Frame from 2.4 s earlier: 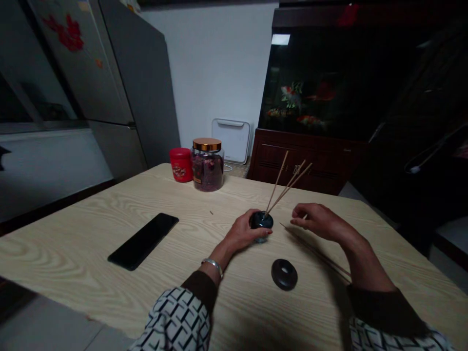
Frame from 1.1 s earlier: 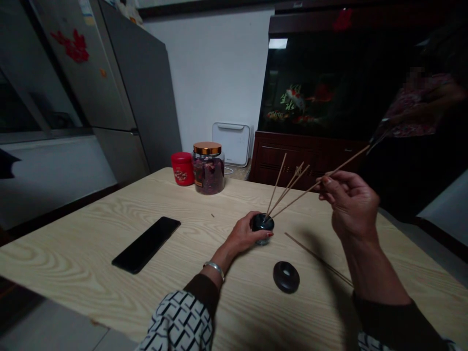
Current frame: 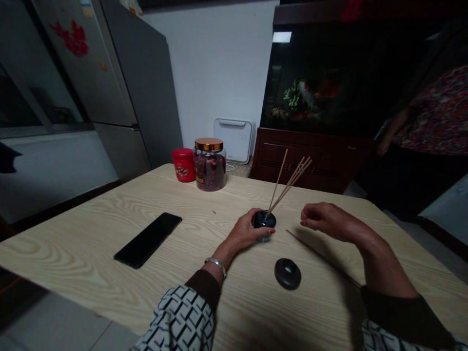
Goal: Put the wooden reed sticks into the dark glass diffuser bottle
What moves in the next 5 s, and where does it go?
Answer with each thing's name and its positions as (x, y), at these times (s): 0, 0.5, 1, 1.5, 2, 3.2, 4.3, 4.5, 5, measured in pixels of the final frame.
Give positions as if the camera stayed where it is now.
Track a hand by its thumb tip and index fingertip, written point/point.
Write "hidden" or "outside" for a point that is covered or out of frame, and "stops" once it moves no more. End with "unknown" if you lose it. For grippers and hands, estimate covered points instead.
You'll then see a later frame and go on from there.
wooden reed stick: hidden (309, 244) (307, 237) (331, 185) (308, 183) hidden hidden hidden hidden
wooden reed stick: hidden hidden hidden (321, 249) (321, 249) (317, 227) (288, 190) hidden hidden
right hand: (303, 220)/(303, 221) (313, 247)/(308, 243) (306, 237)/(302, 236) (333, 181)/(337, 180) (307, 183)/(313, 182) (317, 227)/(319, 230) (282, 197)/(286, 198) (275, 209)/(275, 209) (264, 220)/(266, 210)

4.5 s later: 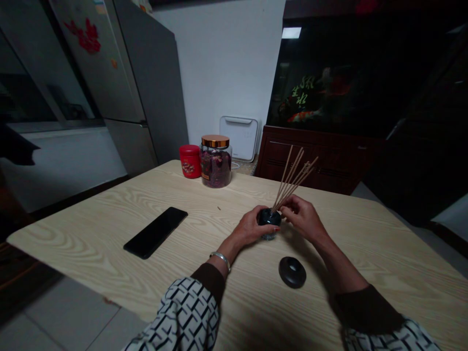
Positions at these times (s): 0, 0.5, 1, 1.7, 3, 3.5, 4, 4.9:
dark glass diffuser bottle: (269, 221) (270, 216) (276, 202) (281, 204) (281, 204) (281, 204) (278, 208) (276, 222)
bunch of wooden reed sticks: (292, 179) (293, 179) (294, 170) (302, 167) (302, 167) (302, 167) (300, 172) (323, 176)
left hand: (280, 230)/(272, 210) (279, 235)/(266, 205) (274, 225)/(268, 211) (286, 202)/(284, 155) (265, 190)/(268, 167) (266, 207)/(257, 212) (272, 215)/(263, 203) (284, 231)/(278, 210)
right hand: (281, 207)/(282, 207) (270, 218)/(272, 208) (278, 203)/(281, 195) (378, 199)/(364, 150) (369, 198)/(341, 172) (282, 208)/(288, 198) (273, 208)/(278, 198) (323, 195)/(326, 202)

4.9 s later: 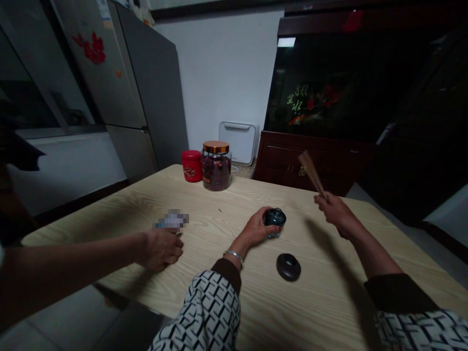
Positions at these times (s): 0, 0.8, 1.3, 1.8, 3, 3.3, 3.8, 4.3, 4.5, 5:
round dark lid: (288, 266) (288, 266) (295, 249) (304, 194) (282, 204) (282, 204) (280, 205) stops
bunch of wooden reed sticks: (314, 179) (296, 236) stops
right hand: (316, 197)/(319, 203) (288, 280)/(277, 251) (286, 260)/(279, 238) (301, 193)/(304, 184) (279, 209)/(276, 198) (280, 211)/(276, 198) (274, 210)/(276, 206) (279, 190)/(283, 183) (280, 199)/(278, 187) (278, 216)/(272, 201)

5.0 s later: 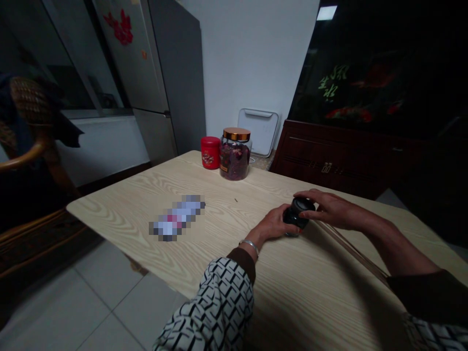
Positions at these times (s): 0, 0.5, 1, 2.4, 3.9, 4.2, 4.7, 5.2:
round dark lid: (303, 205) (304, 207) (315, 216) (304, 210) (303, 209) (301, 209) (304, 208) (311, 226)
left hand: (301, 233)/(299, 211) (301, 234)/(300, 213) (302, 173)/(283, 193) (311, 237)/(301, 212) (307, 238)/(298, 215) stops
right hand: (302, 213)/(295, 197) (298, 212)/(297, 201) (405, 173)/(377, 214) (310, 206)/(310, 200) (297, 219)/(294, 201) (299, 223)/(289, 196) (297, 217)/(294, 198) unknown

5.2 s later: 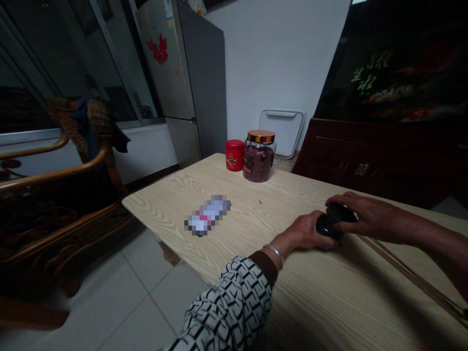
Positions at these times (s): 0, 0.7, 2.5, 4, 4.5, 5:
round dark lid: (347, 233) (361, 266) (339, 280) stops
wooden reed stick: hidden hidden (435, 203) (369, 188) stops
wooden reed stick: hidden hidden hidden hidden (458, 192) (412, 179)

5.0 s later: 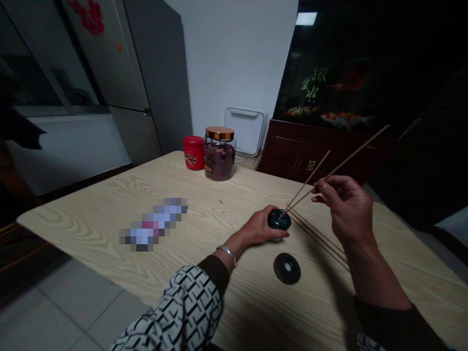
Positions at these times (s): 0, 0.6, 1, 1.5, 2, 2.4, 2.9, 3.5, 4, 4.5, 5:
wooden reed stick: (333, 172) (305, 181) stops
wooden reed stick: hidden hidden hidden (315, 236) (362, 177) (344, 173) (314, 184) (313, 185) (313, 185) (313, 185) hidden
wooden reed stick: hidden hidden hidden hidden hidden hidden hidden hidden (328, 227) (349, 175) (307, 189)
right hand: (318, 183)/(324, 183) (303, 203)/(303, 207) (313, 233)/(314, 230) (314, 235)/(311, 233) (352, 181)/(358, 180) (325, 183)/(332, 181) (297, 209)/(298, 210) (309, 237)/(307, 235) (322, 219)/(325, 223) (341, 177)/(347, 179) (293, 206)/(296, 209)

